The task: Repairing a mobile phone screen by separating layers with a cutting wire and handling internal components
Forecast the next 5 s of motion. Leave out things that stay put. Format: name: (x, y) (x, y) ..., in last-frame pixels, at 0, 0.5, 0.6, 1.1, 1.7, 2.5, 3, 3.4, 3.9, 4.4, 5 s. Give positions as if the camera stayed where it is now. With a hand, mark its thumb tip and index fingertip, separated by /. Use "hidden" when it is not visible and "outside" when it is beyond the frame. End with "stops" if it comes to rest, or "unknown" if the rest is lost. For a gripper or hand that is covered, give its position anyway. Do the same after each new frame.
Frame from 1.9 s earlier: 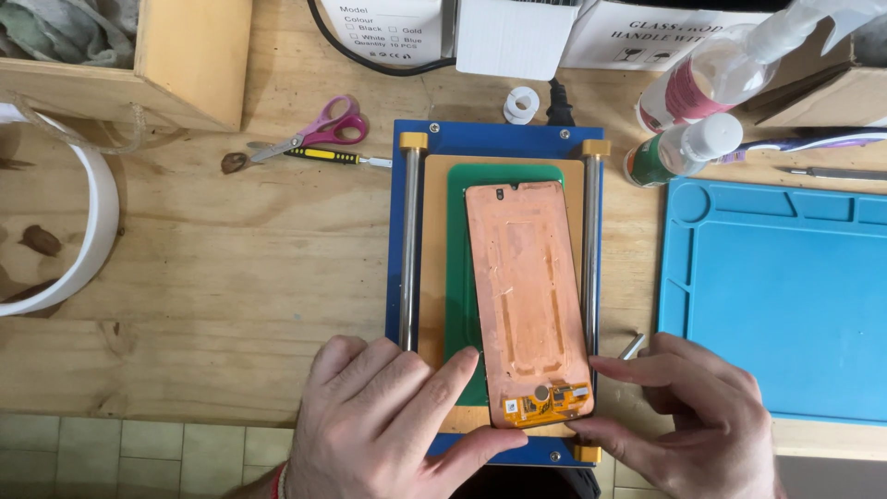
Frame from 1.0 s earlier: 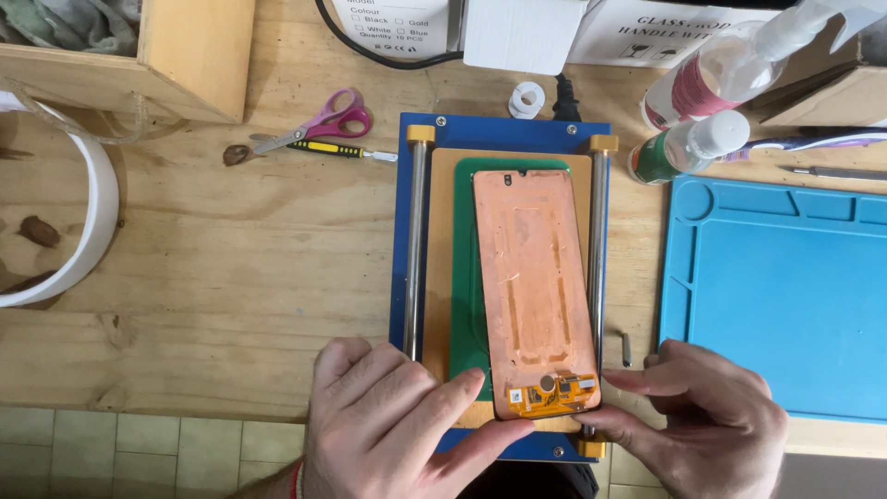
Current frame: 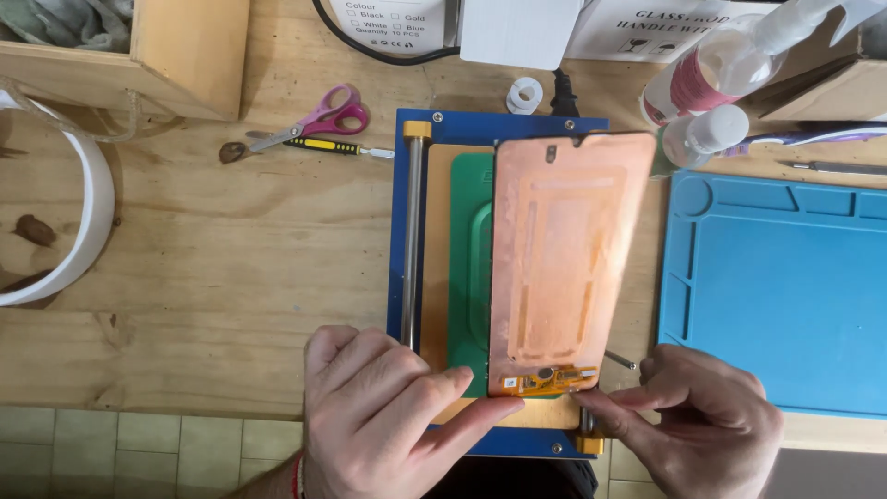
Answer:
copper-backed phone screen: (560, 270) (518, 273) (518, 274) (524, 276) (520, 281) (521, 278) (516, 276) (513, 272) (512, 276) (499, 274) (499, 274)
thin cutting wire: hidden (462, 349) (461, 346) hidden hidden (543, 402) (541, 398) (541, 398) hidden hidden hidden
left hand: (529, 397)/(457, 388) (515, 393)/(443, 332) (506, 390)/(454, 315) (516, 409)/(466, 364) (514, 413)/(463, 385) (512, 409)/(462, 387) (515, 406)/(453, 398) (504, 402)/(450, 399) (500, 392)/(437, 384) (484, 365)/(441, 375) (489, 376)/(435, 383)
right hand: (573, 399)/(621, 412) (581, 398)/(643, 396) (586, 395)/(647, 380) (575, 406)/(601, 372) (575, 405)/(609, 353) (575, 405)/(596, 388) (576, 400)/(593, 388) (584, 396)/(604, 381) (608, 402)/(625, 365) (699, 324)/(698, 316) (697, 379)/(661, 364)

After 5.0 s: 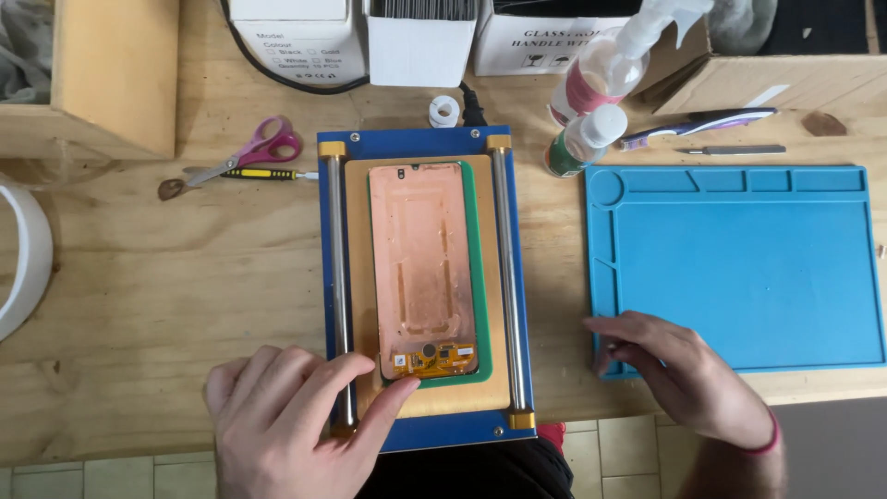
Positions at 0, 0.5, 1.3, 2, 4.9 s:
left hand: (418, 366)/(367, 379) (416, 378)/(364, 386) (461, 366)/(379, 403) (484, 366)/(457, 294) (486, 363)/(457, 289)
right hand: (622, 350)/(590, 341) (695, 420)/(688, 448) (656, 423)/(633, 448) (677, 407)/(650, 423) (668, 413)/(640, 410)

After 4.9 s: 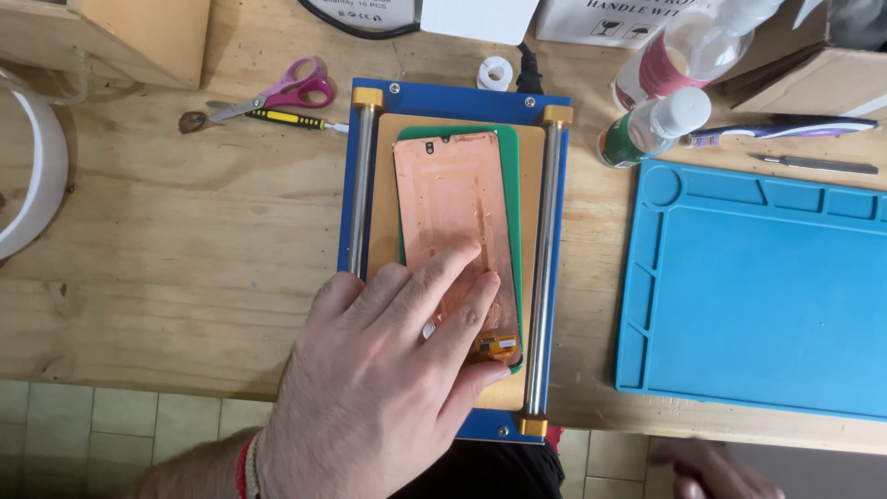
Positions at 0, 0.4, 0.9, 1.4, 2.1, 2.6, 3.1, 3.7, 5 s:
copper-backed phone screen: (457, 249) (459, 257) (433, 268) (457, 259) (461, 254) (460, 260) (458, 259) (464, 259) (479, 259)
small round wire spool: hidden hidden hidden (274, 393) (312, 455) (289, 424) (291, 414) (218, 472) (278, 293)
left hand: (504, 363)/(486, 279) (429, 333)/(480, 257) (418, 334)/(395, 336) (317, 382)/(312, 365) (335, 406)/(356, 440) (304, 384)/(330, 417) (321, 372)/(326, 418) (237, 417)/(260, 449) (300, 284)/(282, 260)
right hand: (687, 442)/(655, 432) (659, 347)/(649, 324) (437, 367)/(430, 332) (423, 358)/(423, 314) (411, 370)/(404, 322) (410, 378)/(402, 326) (409, 373)/(400, 322) (421, 376)/(408, 323) (610, 345)/(606, 318)

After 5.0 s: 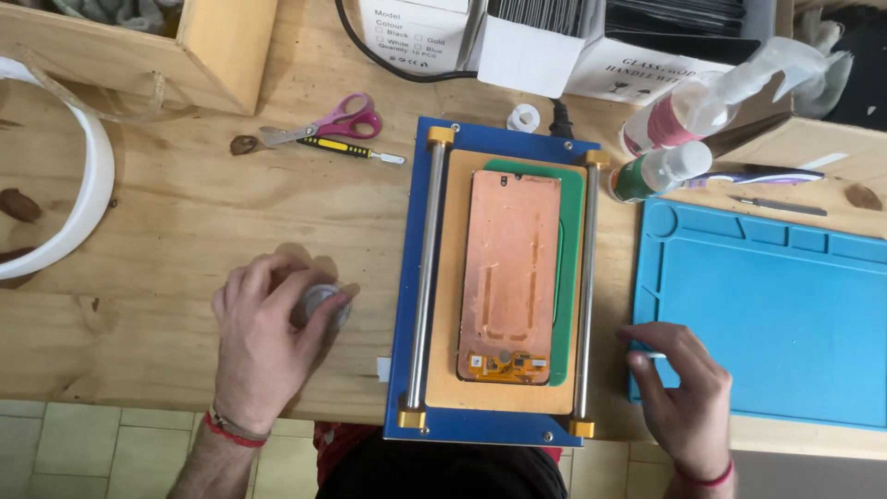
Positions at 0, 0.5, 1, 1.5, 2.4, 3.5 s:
copper-backed phone screen: (509, 277) (500, 279) (506, 274) (516, 271) (580, 265) (544, 300)
small round wire spool: (323, 306) (344, 300) (344, 300) (344, 300) (344, 300) hidden
thin cutting wire: hidden hidden (615, 370) (599, 408) hidden hidden
left hand: (347, 298)/(328, 274) (527, 376)/(576, 336) (504, 376)/(560, 322) (530, 387)/(582, 321) (427, 370)/(317, 371) (526, 394)/(596, 290)
right hand: (634, 354)/(626, 331) (631, 353)/(626, 354) (690, 378)/(680, 377) (660, 456)/(647, 466) (650, 481)/(645, 489) (815, 497)/outside

